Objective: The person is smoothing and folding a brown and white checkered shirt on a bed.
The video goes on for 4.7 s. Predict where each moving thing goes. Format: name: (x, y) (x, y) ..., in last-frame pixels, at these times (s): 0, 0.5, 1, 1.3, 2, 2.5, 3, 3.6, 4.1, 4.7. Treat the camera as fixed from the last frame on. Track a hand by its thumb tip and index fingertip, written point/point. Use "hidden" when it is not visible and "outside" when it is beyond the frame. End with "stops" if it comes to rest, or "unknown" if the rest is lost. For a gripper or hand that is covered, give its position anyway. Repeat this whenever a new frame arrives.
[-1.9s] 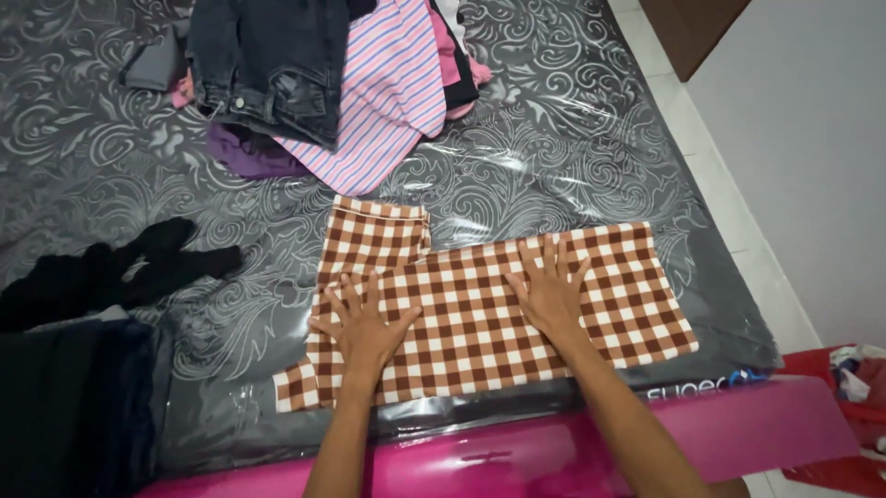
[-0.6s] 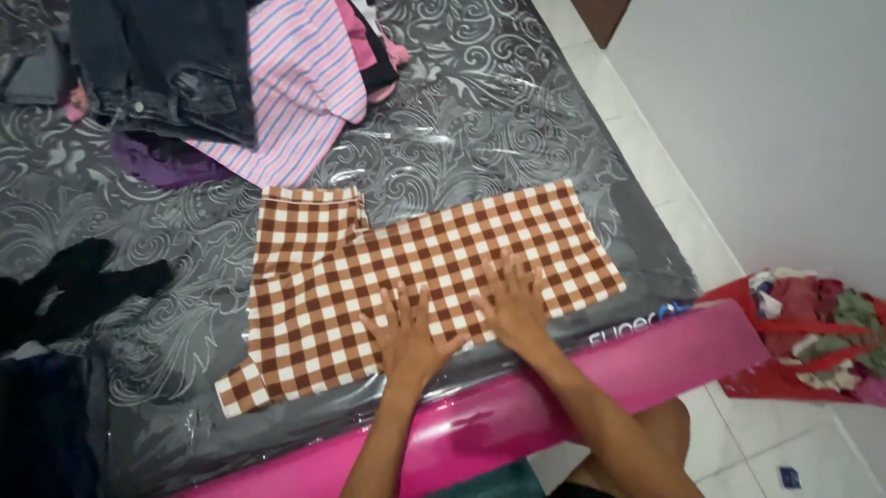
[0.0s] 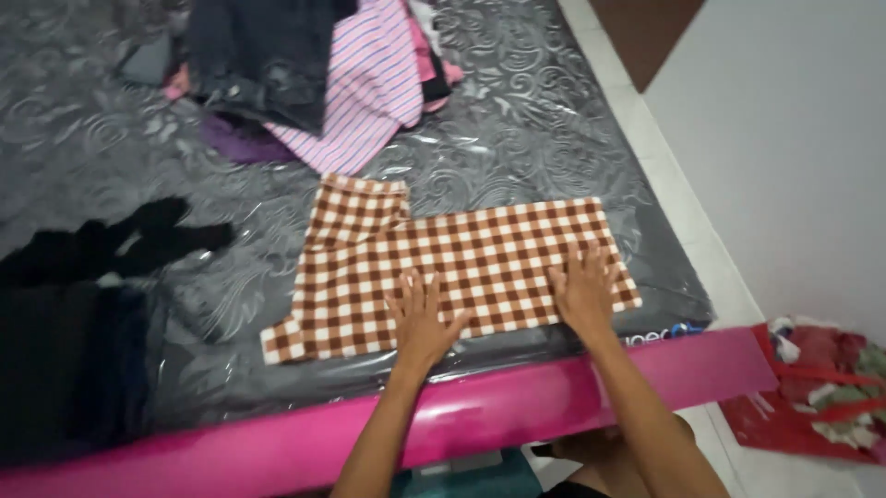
brown and white checkered shirt: (450, 274) (450, 274) (450, 274) (450, 274) (450, 274) (468, 278) (443, 246) (422, 203) (430, 256) (436, 271)
left hand: (468, 313)/(434, 274) (366, 338)/(321, 310) (369, 342)/(321, 312) (380, 311)/(335, 285) (376, 244)/(362, 218) (355, 211)/(351, 202) (311, 186)/(288, 166) (287, 296)/(298, 289) (369, 375)/(368, 369) (338, 334)/(319, 307)
right hand: (550, 270)/(571, 243) (425, 315)/(434, 282) (495, 293)/(519, 263) (496, 266)/(522, 237) (542, 215)/(552, 191) (584, 223)/(582, 212) (613, 179)/(608, 174) (619, 199)/(610, 199) (608, 271)/(601, 261) (461, 292)/(457, 282)

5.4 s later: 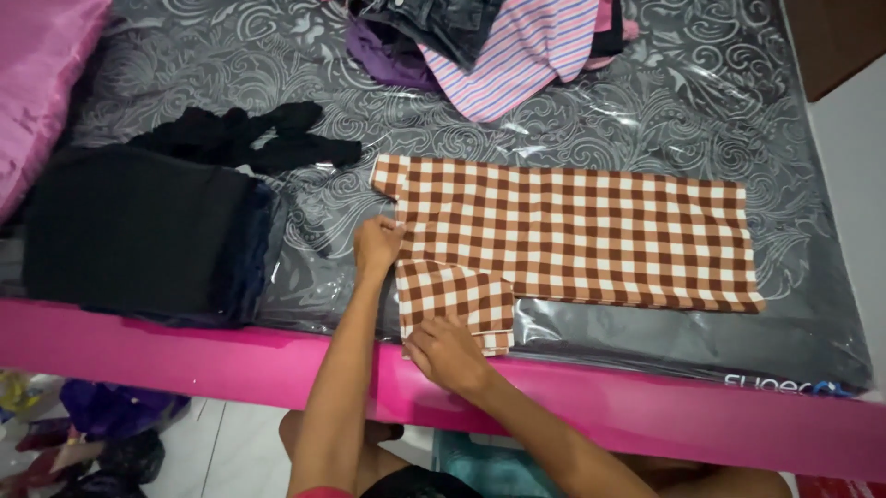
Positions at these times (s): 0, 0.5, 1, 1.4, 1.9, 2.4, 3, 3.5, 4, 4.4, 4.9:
brown and white checkered shirt: (556, 238) (549, 240) (554, 239) (556, 242) (557, 241) (554, 241) (557, 241) (565, 217) stops
left hand: (403, 228)/(396, 228) (393, 233)/(387, 236) (404, 259)/(396, 259) (416, 305)/(400, 311) (409, 310)/(405, 296) (415, 310)/(402, 297) (400, 311)/(391, 288) (549, 291)/(527, 224) (562, 253)/(523, 208) (565, 195)/(531, 168) (559, 191)/(527, 162)
right hand: (403, 348)/(410, 345) (427, 359)/(430, 347) (449, 351)/(453, 350) (487, 332)/(498, 331) (492, 330)/(499, 323) (502, 325)/(503, 337) (492, 333)/(510, 338) (644, 245)/(669, 222) (700, 247)/(738, 229) (602, 193)/(613, 175) (704, 190)/(735, 173)

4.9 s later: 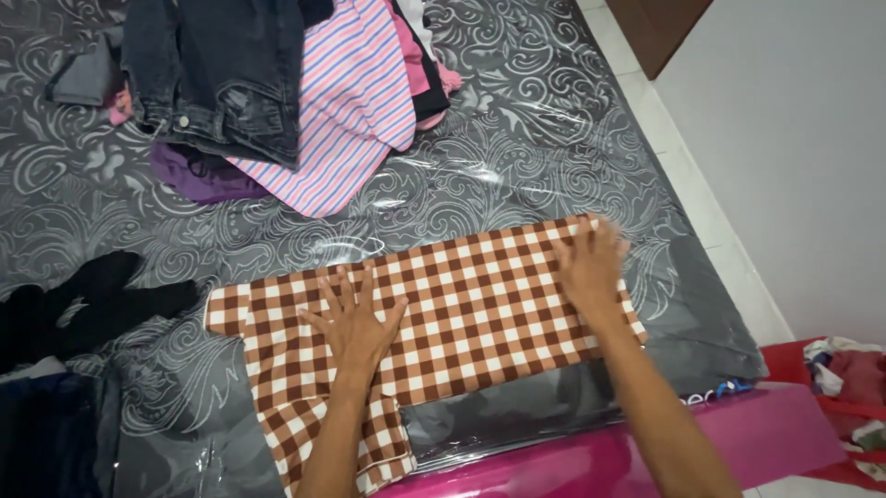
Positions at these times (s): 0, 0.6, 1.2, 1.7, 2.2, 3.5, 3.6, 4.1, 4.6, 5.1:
left hand: (406, 297)/(368, 268) (399, 299)/(359, 268) (317, 296)/(277, 271) (327, 360)/(284, 322) (288, 410)/(256, 401) (415, 385)/(394, 345) (422, 390)/(394, 347) (427, 389)/(397, 344) stops
right hand: (553, 243)/(577, 217) (496, 262)/(513, 229) (368, 283)/(378, 251) (351, 330)/(357, 288) (346, 424)/(331, 382) (498, 320)/(511, 283) (536, 311)/(551, 277) (595, 297)/(615, 290) (620, 316)/(628, 307) (564, 323)/(576, 285)

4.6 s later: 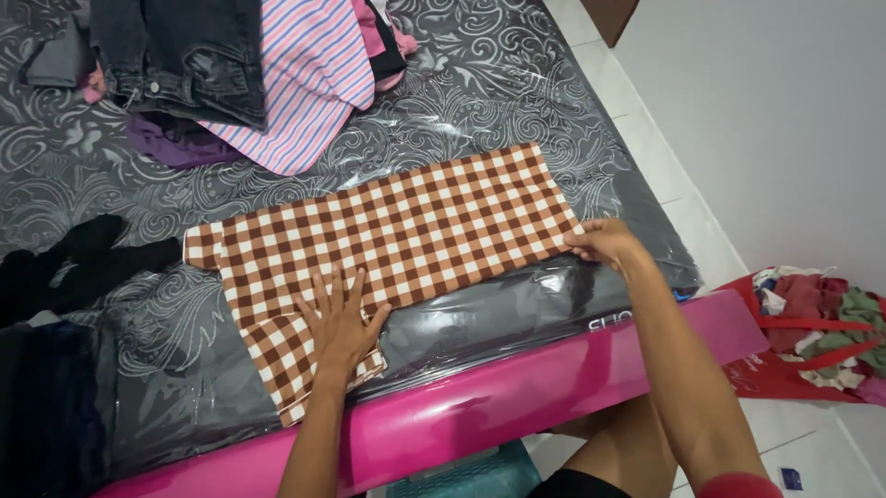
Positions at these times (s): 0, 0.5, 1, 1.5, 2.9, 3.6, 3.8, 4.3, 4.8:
brown and white checkered shirt: (381, 249) (380, 247) (380, 247) (380, 247) (384, 260) (386, 251) (389, 249) (398, 249) (406, 259)
left hand: (390, 306)/(362, 271) (392, 306)/(363, 272) (386, 302)/(361, 269) (375, 299)/(362, 271) (291, 404)/(297, 389) (254, 331)/(209, 296) (255, 312)/(209, 288) (260, 326)/(231, 302) (314, 316)/(300, 288)
right hand: (565, 239)/(573, 233) (510, 244)/(520, 210) (491, 231)/(501, 203) (469, 204)/(480, 181) (361, 375)/(342, 351) (310, 300)/(320, 265) (320, 292)/(332, 257) (311, 293)/(315, 269) (311, 321)/(308, 282)

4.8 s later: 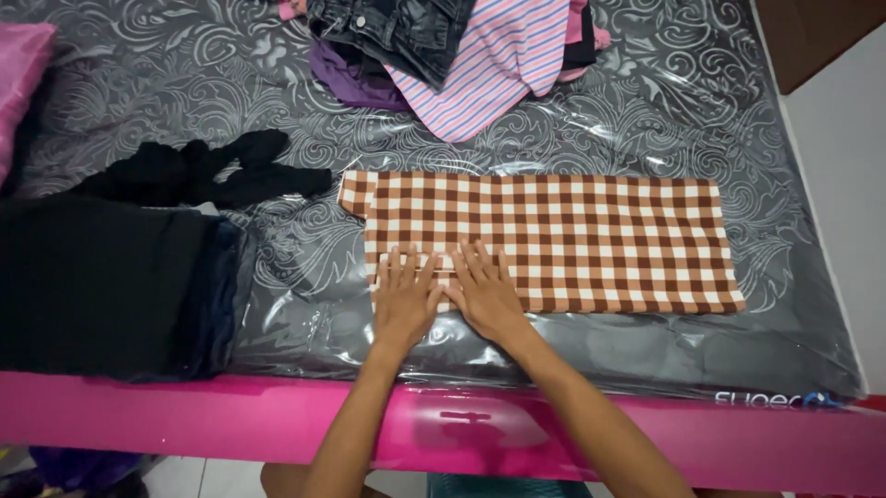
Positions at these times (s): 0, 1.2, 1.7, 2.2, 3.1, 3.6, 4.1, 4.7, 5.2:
brown and white checkered shirt: (537, 243) (537, 243) (527, 274) (527, 279) (489, 279) stops
left hand: (444, 286)/(436, 255) (493, 330)/(481, 290) (600, 362)/(597, 316) (606, 369)/(603, 326) (543, 221)/(505, 212) (525, 216)/(516, 199) (520, 216)/(514, 198) (568, 267)/(555, 234) (612, 242)/(610, 219)
right hand: (441, 290)/(448, 252) (664, 313)/(687, 287) (726, 312)/(743, 314) (726, 316)/(729, 316) (511, 335)/(511, 306) (504, 336)/(500, 310) (500, 337)/(499, 320) (563, 233)/(590, 209) (555, 314)/(583, 274)

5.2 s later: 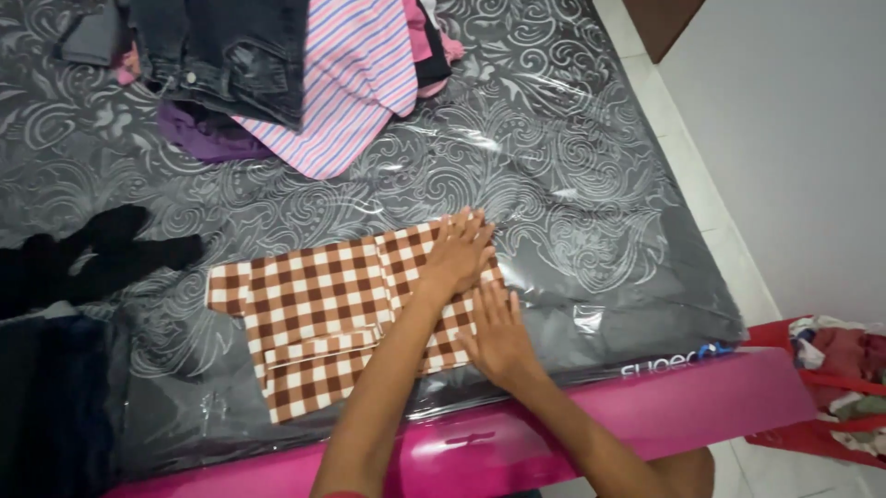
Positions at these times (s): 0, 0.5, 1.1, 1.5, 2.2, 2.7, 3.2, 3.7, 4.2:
brown and white checkered shirt: (374, 314) (374, 314) (374, 314) (374, 314) (429, 308) (427, 316) (425, 308) (432, 313) (375, 315)
left hand: (496, 249)/(493, 225) (469, 250)/(464, 214) (414, 273)/(409, 244) (364, 353)/(342, 318) (445, 363)/(426, 326) (479, 387)/(473, 346) (471, 403)/(466, 363) (486, 392)/(475, 354) (317, 265)/(328, 263)
right hand: (457, 333)/(475, 287) (469, 360)/(476, 318) (416, 379)/(410, 344) (426, 288)/(430, 256) (442, 309)/(451, 274) (495, 302)/(506, 265) (539, 307)/(548, 307) (541, 290)/(548, 276) (337, 378)/(330, 355)

